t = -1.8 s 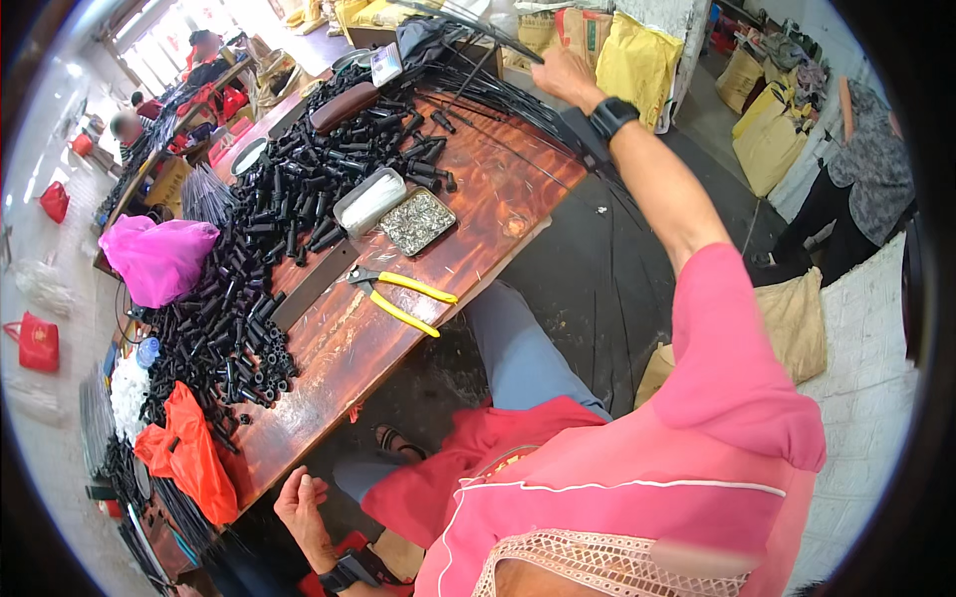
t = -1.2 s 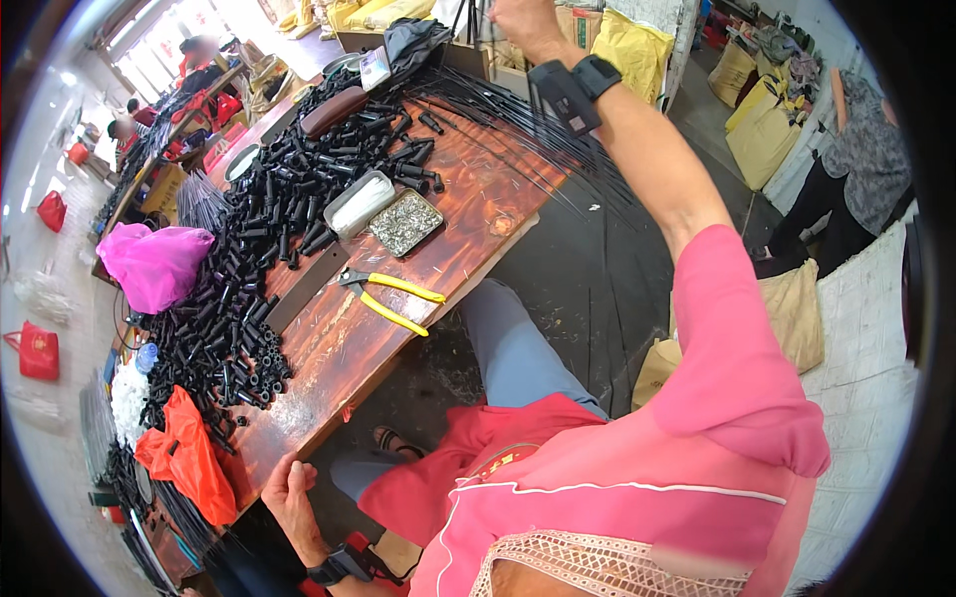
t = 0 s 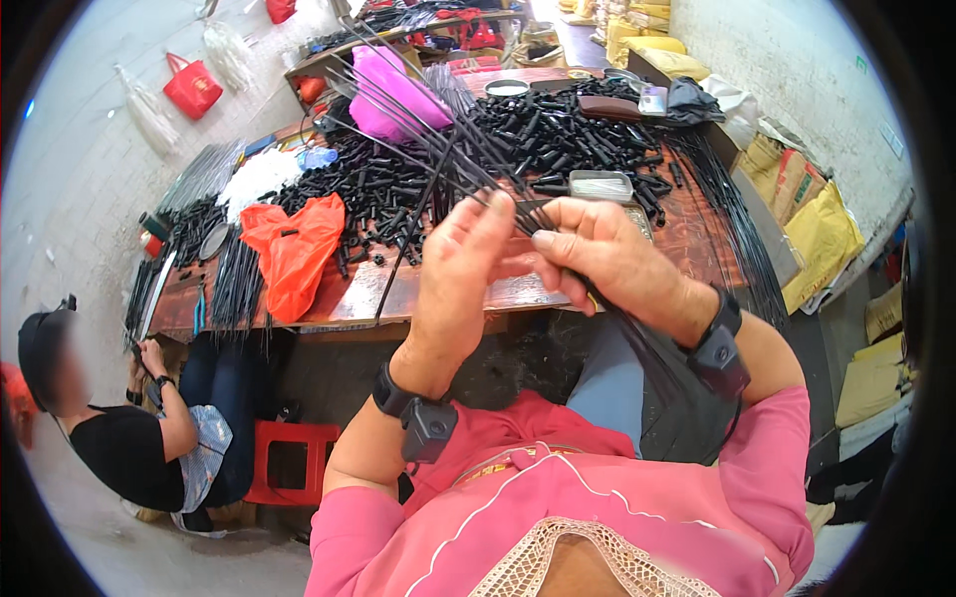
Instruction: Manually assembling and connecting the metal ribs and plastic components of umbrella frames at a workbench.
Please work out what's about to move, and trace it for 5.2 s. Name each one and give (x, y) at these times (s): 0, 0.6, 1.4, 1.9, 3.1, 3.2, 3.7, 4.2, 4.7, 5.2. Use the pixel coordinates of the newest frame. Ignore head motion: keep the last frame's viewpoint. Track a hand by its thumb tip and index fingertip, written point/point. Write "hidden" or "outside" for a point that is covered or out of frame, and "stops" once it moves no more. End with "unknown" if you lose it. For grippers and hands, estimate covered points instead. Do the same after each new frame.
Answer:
bundle of black umbrella ribs: (523, 221) (465, 213) (483, 190) (486, 203) (496, 181) (495, 179) (481, 186) (483, 192) (499, 201) (503, 187)
left hand: (503, 199)/(531, 202) (455, 168)/(486, 144) (488, 157)/(501, 128) (485, 175)/(515, 144) (502, 194)/(524, 147) (509, 188)/(528, 150) (500, 169)/(516, 153) (499, 160)/(516, 145) (509, 154)/(504, 126) (499, 144)/(522, 125)
right hand: (540, 237)/(536, 253) (496, 323)/(485, 311) (521, 261)/(501, 265) (539, 246)/(540, 266) (536, 239)/(548, 232) (538, 239)/(549, 228) (639, 148)/(640, 141) (617, 168)/(609, 151) (528, 269)/(527, 256) (531, 284)/(508, 277)

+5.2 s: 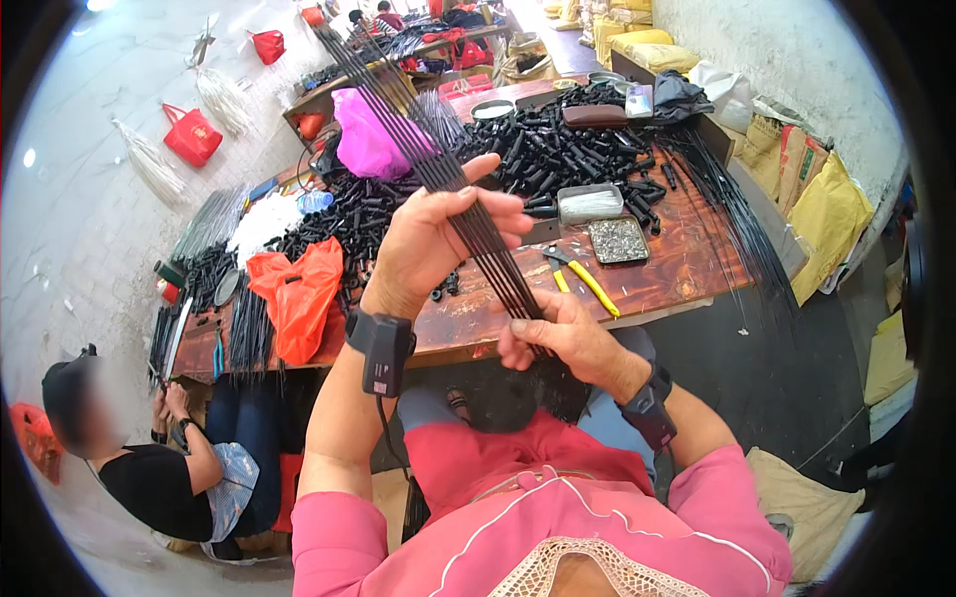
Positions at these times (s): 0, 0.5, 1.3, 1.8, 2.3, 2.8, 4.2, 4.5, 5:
bundle of black umbrella ribs: (475, 227) (480, 255) (470, 231) (470, 289) (485, 349) (507, 343) (512, 300) (514, 303) (502, 310)
thin silver wire: hidden hidden hidden hidden hidden hidden hidden (594, 191) (508, 222)
left hand: (463, 187)/(490, 160) (485, 218)/(520, 198) (469, 190)/(499, 167) (501, 315)/(521, 299) (450, 327)/(449, 304) (475, 242)/(486, 213) (467, 252)/(482, 241) (475, 245)/(488, 235) (480, 238)/(494, 227)
right hand: (513, 320)/(493, 312) (513, 362)/(487, 348) (492, 305)/(495, 309) (504, 382)/(500, 382) (517, 376)/(521, 377) (514, 388)/(519, 388) (596, 193)/(593, 190) (603, 184)/(602, 182) (560, 231)/(527, 217)

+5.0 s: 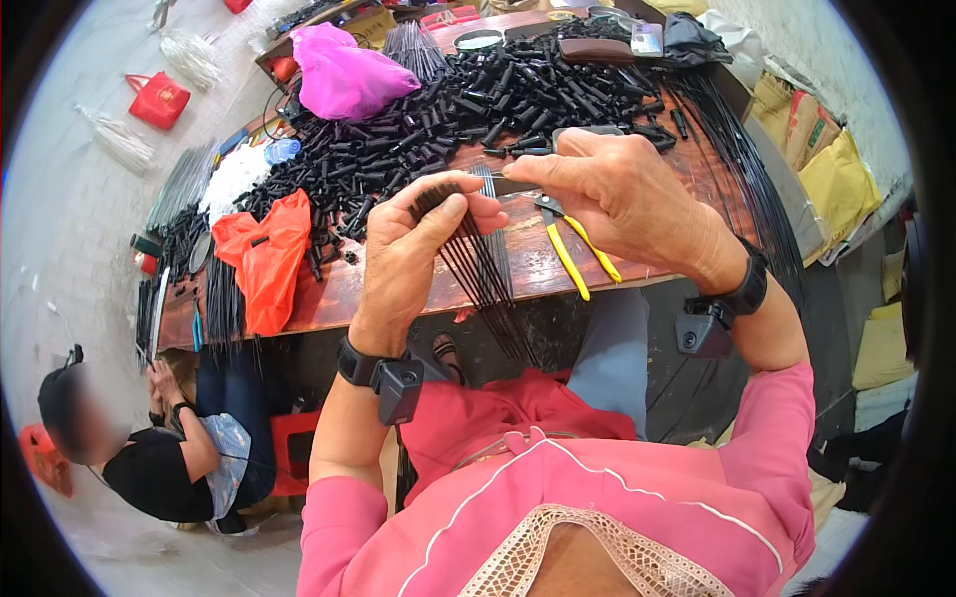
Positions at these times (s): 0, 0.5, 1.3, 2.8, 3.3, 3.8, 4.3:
thin silver wire: (493, 176) (478, 180) (475, 181) (501, 178) (489, 182) (443, 192) (436, 222)
left hand: (457, 196)/(476, 180) (460, 196)/(478, 178) (478, 199)/(496, 181) (506, 208)/(513, 201) (510, 210)/(520, 196) (479, 195)/(497, 195) (436, 208)/(440, 163)
right hand: (560, 189)/(518, 170) (558, 196)/(498, 171) (555, 188)/(502, 177) (545, 170)/(511, 166) (511, 170)/(473, 144) (552, 286)/(551, 249) (472, 301)/(473, 288)

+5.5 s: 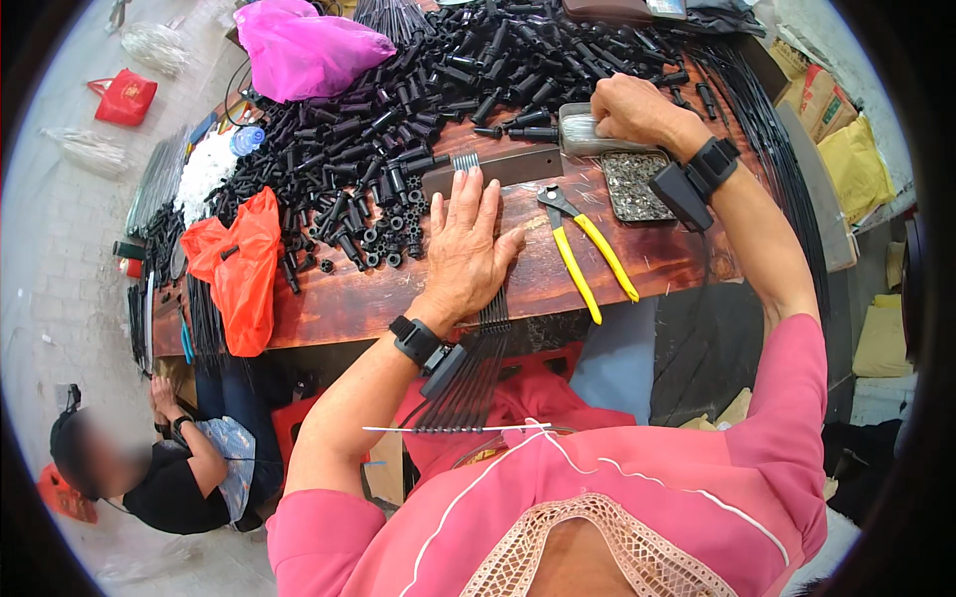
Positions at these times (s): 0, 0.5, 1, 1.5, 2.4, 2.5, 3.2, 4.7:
thin silver wire: hidden (439, 406) (434, 460) (445, 451) (463, 433) (464, 432) (442, 426) (475, 434)
thin silver wire: hidden (588, 106) (480, 150) (478, 150) (478, 150) (479, 153) (462, 151) (489, 147)
right hand: (609, 120)/(605, 117) (600, 107)/(601, 109) (512, 149)/(495, 141) (526, 144)/(490, 140) (505, 144)/(494, 137) (504, 145)/(493, 140) (481, 136)/(475, 122) (532, 138)/(494, 133)

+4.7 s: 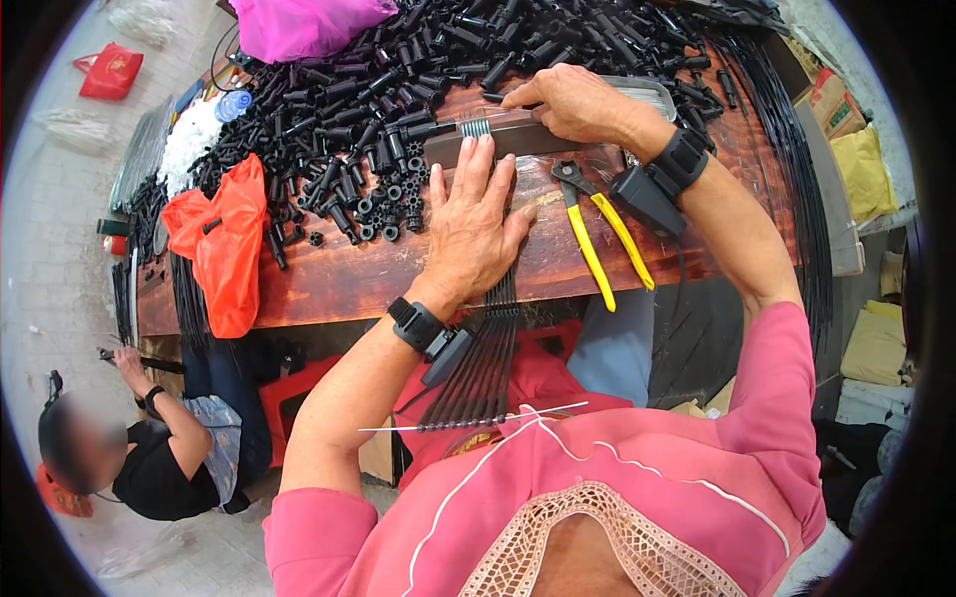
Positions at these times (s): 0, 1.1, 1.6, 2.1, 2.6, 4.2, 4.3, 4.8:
bundle of black umbrella ribs: (500, 298) (501, 302) (501, 301) (502, 300) (501, 301) (481, 306) (483, 313) (452, 224)
thin silver wire: (475, 422) (489, 425) (494, 424) (498, 422) (497, 422) (472, 338) (433, 359) (296, 10)
thin silver wire: (499, 115) (489, 115) (487, 115) (483, 116) (482, 117) (477, 129) (475, 129) (483, 205)
right hand: (546, 109)/(505, 100) (540, 104)/(502, 96) (543, 102)/(497, 95) (541, 102)/(495, 95) (529, 102)/(491, 96) (513, 362)/(487, 317) (504, 355)/(485, 315) (484, 350)/(503, 292)

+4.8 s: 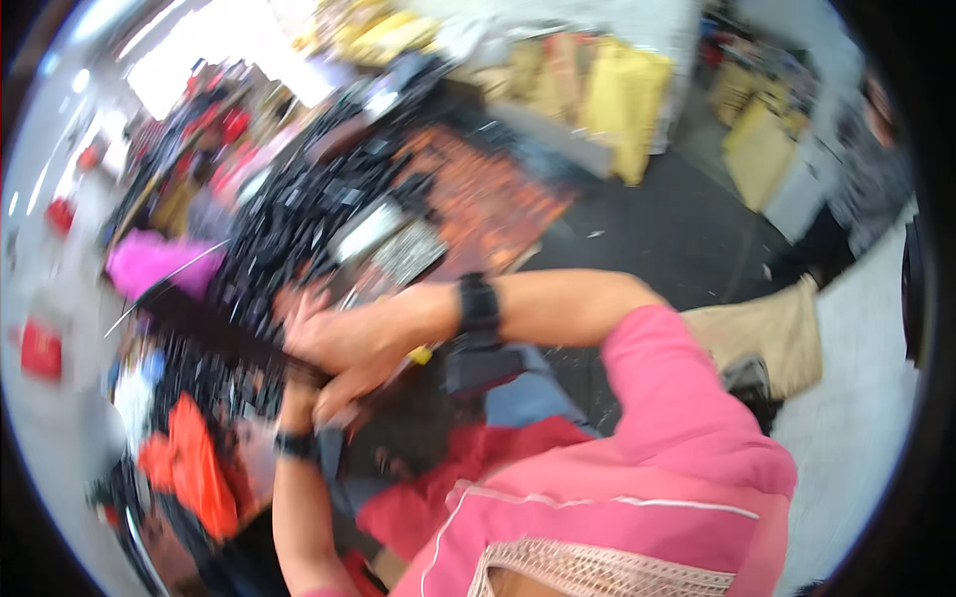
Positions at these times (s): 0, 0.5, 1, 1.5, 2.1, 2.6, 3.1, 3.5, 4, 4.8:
bundle of black umbrella ribs: (276, 358) (267, 331) (269, 411) (266, 395) (367, 394) (345, 410) (334, 438) (400, 470) (432, 492) (433, 485)
thin silver wire: (164, 284) (139, 322) (118, 362) (334, 382) (329, 387) (324, 393) (333, 405) (354, 416) (350, 415) (344, 413)
thin silver wire: (309, 346) (337, 396) (375, 454) (343, 367) (330, 375) (317, 383) (327, 398) (348, 410) hidden hidden
left hand: (357, 304)/(357, 291) (264, 367)/(349, 387) (265, 391)/(281, 380) (224, 398)/(231, 383) (410, 470)/(422, 459) (261, 444)/(269, 422) (186, 371)/(210, 327) (254, 588)/(204, 464) (344, 431)/(351, 421) (323, 423)/(328, 422)
right hand: (334, 419)/(333, 384) (213, 345)/(237, 327) (318, 315)/(326, 323) (301, 438)/(285, 398) (305, 301)/(318, 306) (343, 448)/(350, 428) (353, 462)/(352, 452) (348, 451)/(359, 463) (355, 444)/(364, 457) (351, 433)/(356, 447)

